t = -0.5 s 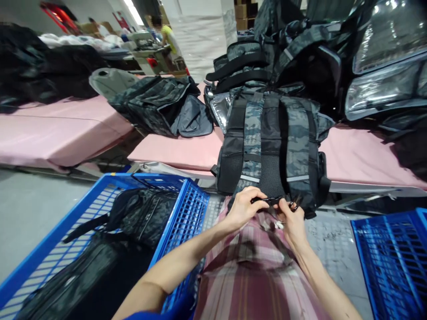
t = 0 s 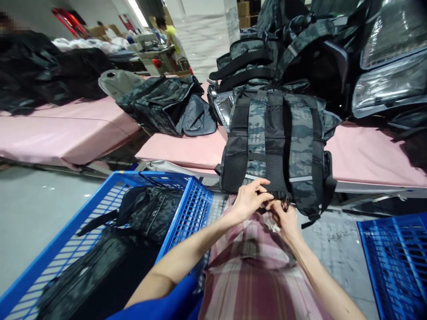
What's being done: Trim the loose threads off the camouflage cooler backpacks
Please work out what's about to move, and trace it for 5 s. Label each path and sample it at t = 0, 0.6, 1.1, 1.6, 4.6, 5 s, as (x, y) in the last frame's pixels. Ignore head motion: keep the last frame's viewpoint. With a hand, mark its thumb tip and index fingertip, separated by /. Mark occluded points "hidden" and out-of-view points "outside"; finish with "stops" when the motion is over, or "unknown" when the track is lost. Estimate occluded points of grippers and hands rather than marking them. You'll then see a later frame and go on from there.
black and camouflage cooler backpack: (276, 147) (271, 153) (271, 152) (270, 152) (275, 163) (276, 167)
small black thread snips: (285, 205) (283, 221) (295, 218) (293, 213) hidden (310, 128)
left hand: (267, 198)/(268, 187) (276, 183)/(271, 178) (282, 230)/(278, 213) (274, 218)/(272, 212) (269, 91)/(265, 88) (266, 91)/(262, 86)
right hand: (269, 200)/(267, 209) (274, 224)/(279, 235) (279, 213)/(285, 223) (277, 212)/(282, 214) (329, 159)/(333, 152) (314, 128)/(315, 126)

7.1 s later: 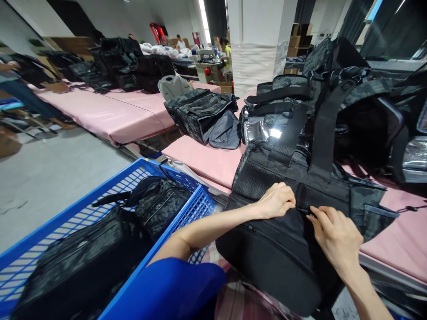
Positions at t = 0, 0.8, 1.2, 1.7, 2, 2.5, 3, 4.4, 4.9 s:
black and camouflage cooler backpack: (294, 222) (294, 221) (292, 222) (290, 221) (290, 219) (292, 221) (289, 220) (289, 217) (272, 207)
small black thread snips: (308, 212) (313, 211) (310, 209) (310, 201) (351, 223) (314, 202) (309, 197) (316, 266) (245, 229)
left hand: (294, 205)/(291, 207) (297, 201)/(292, 203) (290, 198)/(288, 204) (278, 178)/(277, 180) (194, 161)/(194, 165) (294, 198)/(288, 192) (290, 189)/(286, 193) (238, 199)/(236, 187) unknown
right hand: (313, 215)/(314, 210) (317, 214)/(320, 209) (315, 212)/(317, 206) (319, 205)/(321, 200) (345, 223)/(348, 216) (321, 205)/(324, 200) (315, 200)/(316, 194) (314, 257)/(302, 240) (253, 222)/(256, 228)

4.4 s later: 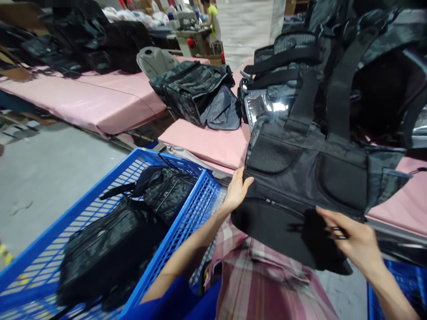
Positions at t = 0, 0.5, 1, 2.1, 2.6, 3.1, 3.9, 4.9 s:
black and camouflage cooler backpack: (304, 191) (285, 183) (285, 187) (290, 192) (297, 193) (295, 197) (294, 196) (289, 199)
small black thread snips: (336, 231) (261, 206) (235, 198) (376, 242) (373, 260) (365, 265) (358, 257) (362, 270)
right hand: (333, 224)/(320, 210) (267, 199)/(272, 204) (237, 196)/(241, 198) (377, 240)/(367, 238) (374, 252)/(361, 252) (369, 269)/(357, 261) (365, 261)/(352, 254) (363, 273)/(352, 254)

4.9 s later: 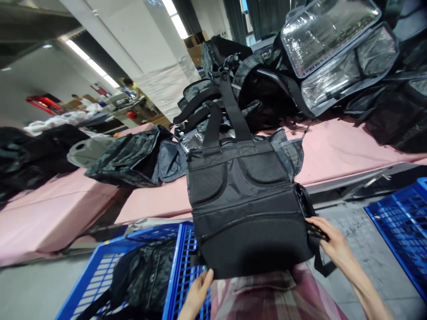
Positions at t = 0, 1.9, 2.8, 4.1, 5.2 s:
black and camouflage cooler backpack: (247, 206) (205, 217) (228, 206) (227, 205) (234, 203)
small black thread snips: (318, 232) hidden (259, 201) (256, 207) (271, 219)

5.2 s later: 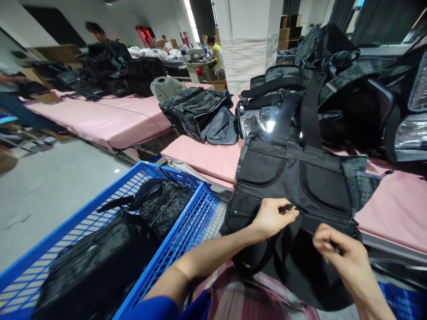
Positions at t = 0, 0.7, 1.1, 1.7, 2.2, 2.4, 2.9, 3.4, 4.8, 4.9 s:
small black thread snips: (335, 245) (334, 226) (311, 240) (316, 225) (328, 230) (320, 225) (312, 219) (308, 215) (316, 219) (319, 216)
left hand: (301, 214)/(292, 219) (309, 220)/(299, 220) (302, 221)/(298, 226) (305, 217)/(296, 224) (308, 227)/(302, 230) (311, 237)/(307, 237) (290, 208)/(284, 217) (292, 215)/(289, 224) (298, 220)/(293, 224) (298, 215)/(293, 219)
right hand: (313, 237)/(314, 243) (320, 226)/(323, 220) (325, 230)/(311, 224) (323, 238)/(325, 232) (323, 231)/(324, 224) (306, 223)/(306, 215) (311, 223)/(313, 214) (313, 222)/(314, 216) (303, 219)/(306, 209) (310, 219)/(316, 208)

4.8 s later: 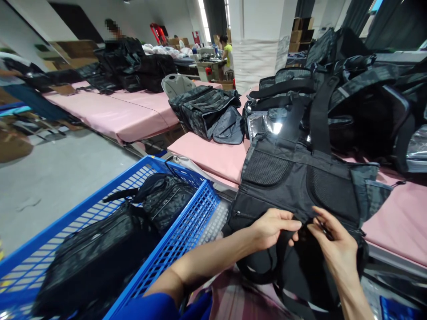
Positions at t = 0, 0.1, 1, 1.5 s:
small black thread snips: (322, 228) (326, 224) (311, 224) (311, 223)
right hand: (309, 226)/(312, 215) (316, 227)/(322, 215) (317, 234)/(317, 229) (318, 232)/(318, 226)

